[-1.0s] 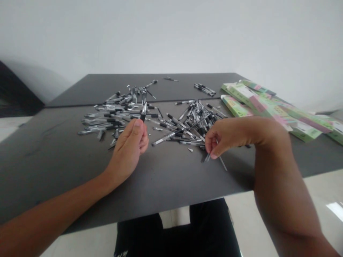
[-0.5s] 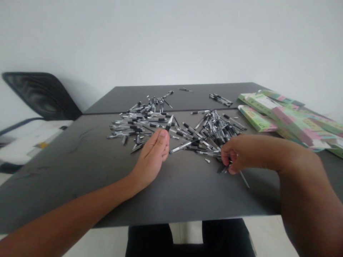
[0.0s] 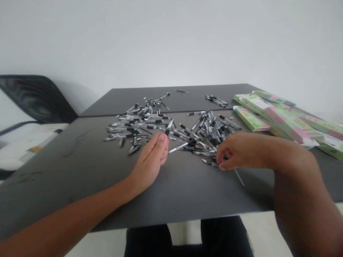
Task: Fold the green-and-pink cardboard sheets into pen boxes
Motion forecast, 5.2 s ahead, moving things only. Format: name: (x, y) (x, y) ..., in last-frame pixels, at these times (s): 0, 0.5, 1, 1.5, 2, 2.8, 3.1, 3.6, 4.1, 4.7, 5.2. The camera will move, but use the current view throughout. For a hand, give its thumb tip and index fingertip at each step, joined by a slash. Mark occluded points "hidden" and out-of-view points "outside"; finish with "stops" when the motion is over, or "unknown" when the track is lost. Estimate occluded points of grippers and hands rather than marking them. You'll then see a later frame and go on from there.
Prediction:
clear pen with black grip: (167, 132) (177, 143) (182, 149) (184, 147) (186, 148) (186, 148) (186, 148) (177, 141) (193, 122) (211, 97) (210, 100)
clear pen cap with black clip: (216, 153) (208, 132) (200, 132) (204, 135) (203, 137) (193, 145) (192, 145) (184, 133) (211, 96) hidden hidden
left hand: (168, 134)/(164, 151) (174, 145)/(168, 163) (179, 151)/(181, 165) (181, 149)/(184, 161) (182, 151)/(184, 163) (182, 152)/(181, 163) (181, 154)/(177, 165) (172, 145)/(172, 162) (164, 139)/(183, 146) (169, 155)/(181, 144) (173, 163)/(185, 151)
right hand: (224, 165)/(220, 166) (209, 136)/(211, 131) (203, 141)/(204, 132) (202, 138)/(201, 136) (202, 136)/(202, 136) (197, 147)/(193, 145) (197, 149)/(192, 144) (179, 153)/(170, 133) (201, 107)/(191, 115) (209, 101)/(211, 98) (211, 102)/(213, 99)

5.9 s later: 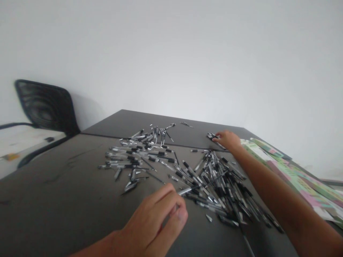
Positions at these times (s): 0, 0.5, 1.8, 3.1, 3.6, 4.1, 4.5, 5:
clear pen barrel with black grip: hidden hidden hidden (152, 148) (151, 146) (154, 150) (156, 151) (160, 154)
left hand: (182, 211)/(184, 221) (134, 143)/(133, 151) (144, 148)/(147, 142) (150, 151)/(153, 153) (153, 153)/(154, 157) (156, 156)/(156, 160) (157, 158)/(157, 161) (160, 161)/(159, 165)
right hand: (213, 138)/(216, 135) (185, 159)/(185, 158) (162, 155)/(164, 157) (178, 188)/(179, 187) (189, 202)/(190, 198) (200, 205)/(197, 204) (191, 205)/(191, 201) (193, 199)/(192, 200)

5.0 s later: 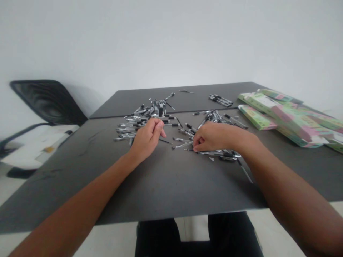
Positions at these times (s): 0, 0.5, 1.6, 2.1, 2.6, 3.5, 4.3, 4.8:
clear pen barrel with black grip: (160, 117) (162, 118) (181, 133) (182, 133) (183, 133) (165, 122) (168, 125) (171, 125)
thin ink refill: (190, 150) (191, 152) (221, 85) (217, 87) (205, 96) hidden hidden hidden
left hand: (162, 123)/(162, 127) (165, 125)/(165, 129) (181, 140)/(184, 147) (182, 141)/(184, 148) (183, 141)/(184, 149) (168, 126)/(171, 131) (172, 129)/(172, 133) (173, 131)/(174, 136)
right hand: (196, 149)/(196, 150) (198, 151)/(195, 153) (229, 66)/(221, 82) (227, 68)/(218, 85) (206, 87)/(201, 99) (206, 137)/(207, 136) (216, 161)/(213, 159) (207, 163)/(212, 157)

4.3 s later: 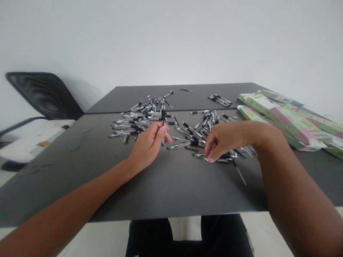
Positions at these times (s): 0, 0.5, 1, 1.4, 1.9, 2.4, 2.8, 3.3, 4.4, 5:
right hand: (211, 162)/(208, 159) (201, 163)/(207, 157) (209, 164)/(208, 159) (215, 162)/(211, 157) (216, 159)/(210, 157) (216, 158)/(212, 156) (218, 159)/(214, 157) (219, 158)/(215, 159) (216, 157)/(214, 157) (218, 156)/(213, 154)

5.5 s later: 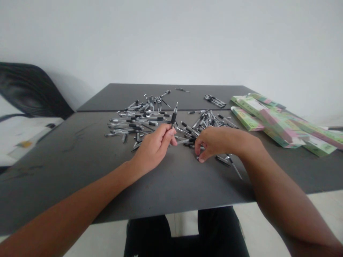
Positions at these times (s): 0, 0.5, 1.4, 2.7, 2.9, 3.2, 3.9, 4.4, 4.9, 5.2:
clear pen barrel with black grip: (173, 124) (173, 124) (173, 125) (179, 131) stops
small silver pen tip cone: (198, 158) (197, 158) hidden (188, 103) (188, 103) (186, 106) (183, 112) (180, 111) stops
left hand: (175, 130)/(174, 136) (175, 131)/(175, 137) (175, 131)/(175, 138) (179, 137)/(180, 146) (180, 138)/(181, 146) (180, 137)/(181, 145) (181, 137)/(182, 145) (180, 135)/(181, 143) stops
right hand: (202, 160)/(198, 156) (202, 160)/(200, 159) (201, 161)/(199, 161) (186, 103)/(183, 99) (188, 101)/(186, 99) (186, 103)/(184, 102) (185, 107)/(177, 109) (186, 104)/(173, 107) (181, 107)/(170, 112) (187, 102)/(170, 108)

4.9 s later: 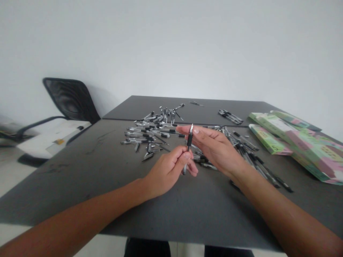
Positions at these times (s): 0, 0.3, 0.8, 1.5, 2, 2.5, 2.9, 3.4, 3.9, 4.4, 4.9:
clear pen barrel with black grip: (188, 147) (188, 148) (188, 146) (189, 148) (190, 149) (187, 148) (189, 149) (182, 141) (211, 117) (248, 110) (235, 111)
small silver pen tip cone: (191, 128) (192, 128) (192, 127) (192, 128) (193, 129) (190, 124) (195, 126) (183, 116) (223, 95) (239, 102) hidden
left hand: (192, 152)/(192, 162) (193, 152)/(192, 163) (193, 151)/(191, 162) (193, 152)/(193, 163) (193, 152)/(194, 164) (190, 149)/(192, 161) (192, 151)/(194, 162) (185, 144)/(188, 155) (187, 153)/(195, 147) (190, 164)/(198, 155) unknown
right hand: (194, 126)/(183, 130) (200, 123)/(182, 126) (199, 124)/(179, 128) (195, 129)/(183, 131) (193, 130)/(184, 133) (191, 133)/(179, 129) (195, 129)/(185, 130) (186, 142)/(170, 133) (216, 113)/(205, 116) (242, 106)/(244, 109) (234, 112)/(236, 110)

